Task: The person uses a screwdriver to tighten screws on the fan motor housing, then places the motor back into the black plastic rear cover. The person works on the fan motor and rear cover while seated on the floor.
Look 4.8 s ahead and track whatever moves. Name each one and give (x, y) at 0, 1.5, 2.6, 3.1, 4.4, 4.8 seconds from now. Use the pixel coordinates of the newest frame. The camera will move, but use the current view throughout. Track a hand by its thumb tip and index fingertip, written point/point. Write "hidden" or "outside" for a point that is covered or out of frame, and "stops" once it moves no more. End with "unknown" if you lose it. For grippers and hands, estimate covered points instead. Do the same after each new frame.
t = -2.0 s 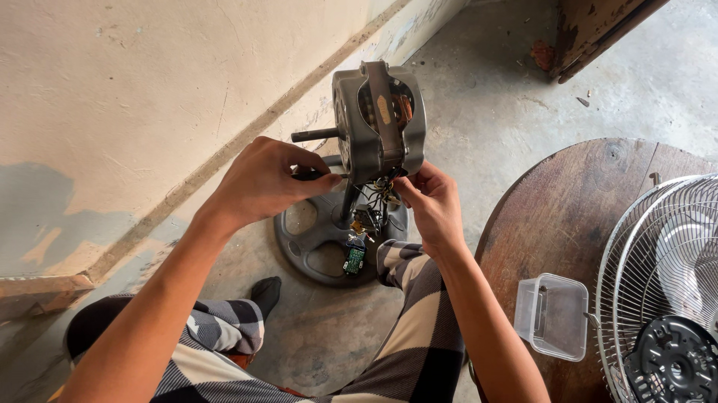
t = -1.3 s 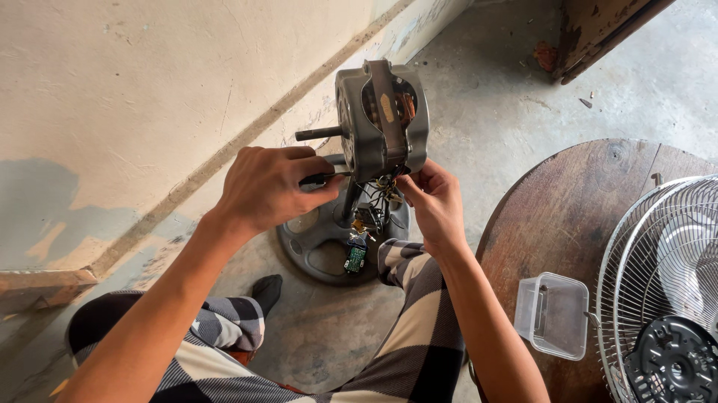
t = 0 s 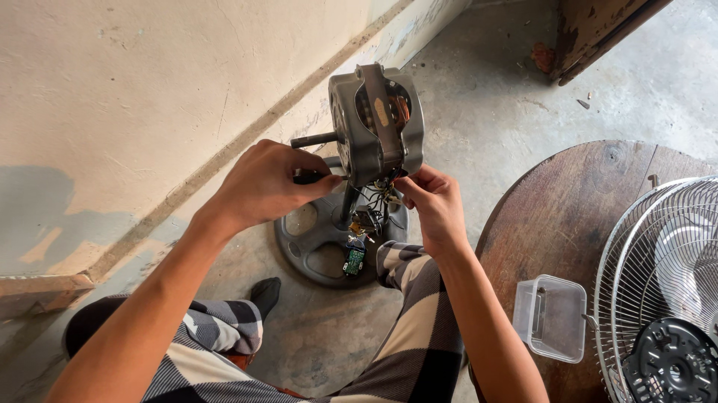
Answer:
black-handled screwdriver: (307, 177) (321, 189) (306, 188) (306, 178) (319, 186) (337, 179)
left hand: (335, 182)/(327, 185) (341, 186)/(318, 186) (333, 184)/(323, 198) (331, 188)/(323, 187) (335, 190)/(314, 187) (327, 180)/(316, 172)

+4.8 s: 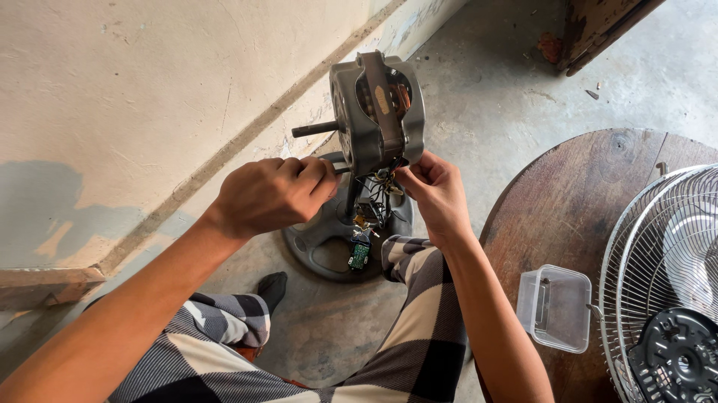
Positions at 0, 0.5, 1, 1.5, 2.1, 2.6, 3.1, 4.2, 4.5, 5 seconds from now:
black-handled screwdriver: (337, 171) (304, 175) (306, 181) (301, 174) (306, 180) (315, 183) (303, 173) (302, 177) (303, 178) (308, 181)
left hand: (326, 173)/(316, 165) (320, 180)/(301, 198) (320, 158)/(320, 179) (331, 178)/(319, 187) (333, 184)/(320, 182) (331, 184)/(318, 172) (313, 182)/(320, 171) (324, 188)/(322, 176) stops

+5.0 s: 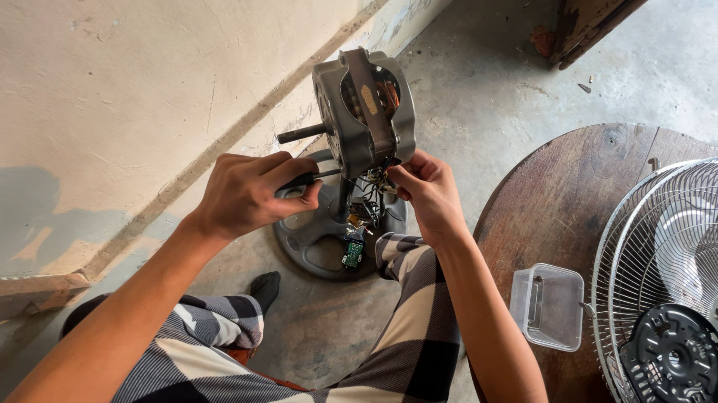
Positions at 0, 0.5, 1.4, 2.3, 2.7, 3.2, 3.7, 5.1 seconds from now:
left hand: (322, 188)/(311, 176) (319, 190)/(310, 173) (325, 172)/(326, 195) (323, 187)/(319, 184) stops

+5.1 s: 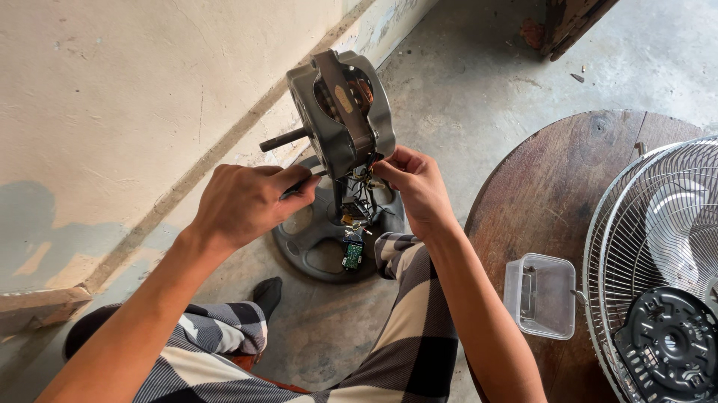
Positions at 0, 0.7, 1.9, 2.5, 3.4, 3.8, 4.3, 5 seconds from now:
black-handled screwdriver: (293, 189) (307, 177) (289, 192) (283, 185) (293, 188) (307, 177) (289, 184) (286, 182)
left hand: (314, 190)/(307, 188) (314, 189)/(298, 171) (305, 175)/(310, 189) (308, 187)/(308, 181) (314, 186)/(304, 178) (310, 186)/(303, 167) (297, 190)/(303, 178) (320, 182)/(316, 183)

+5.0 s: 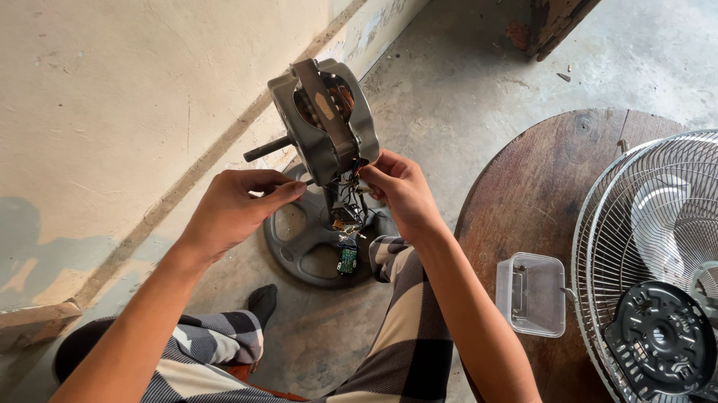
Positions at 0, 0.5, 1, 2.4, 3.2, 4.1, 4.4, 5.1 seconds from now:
black-handled screwdriver: (270, 189) (275, 195) (279, 197) (232, 218) (246, 108) (258, 144) (266, 153) (268, 165)
grey metal fan motor: (324, 120) (326, 119) (326, 119) (327, 123) (330, 119) (342, 115) (339, 114) (336, 115)
left hand: (305, 188)/(301, 189) (300, 191)/(296, 188) (301, 190)/(294, 188) (262, 218)/(247, 207) (268, 110)/(261, 108) (278, 144)/(270, 142) (291, 150)/(280, 146) (293, 161)/(280, 144)
right hand: (361, 165)/(361, 170) (361, 167)/(361, 170) (360, 167)/(363, 172) (392, 158)/(391, 143) (324, 181)/(384, 115) (384, 159)/(390, 120) (381, 154)/(388, 125) (381, 156)/(387, 126)

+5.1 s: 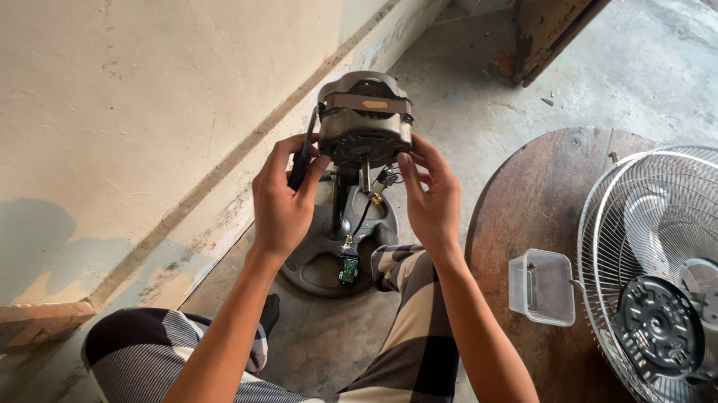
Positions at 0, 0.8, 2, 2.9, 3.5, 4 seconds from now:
black-handled screwdriver: (303, 160) (346, 244) (478, 304) (499, 314) (501, 314) (499, 308)
left hand: (326, 157)/(314, 142) (352, 251)/(357, 226) (467, 295)/(461, 286) (483, 311)/(480, 298) (499, 324)/(500, 310) (495, 325)/(501, 311)
right hand: (400, 157)/(405, 131) (418, 238)/(421, 206) (478, 322)/(484, 302) (501, 330)/(515, 313) (513, 344)/(532, 326) (511, 344)/(521, 328)

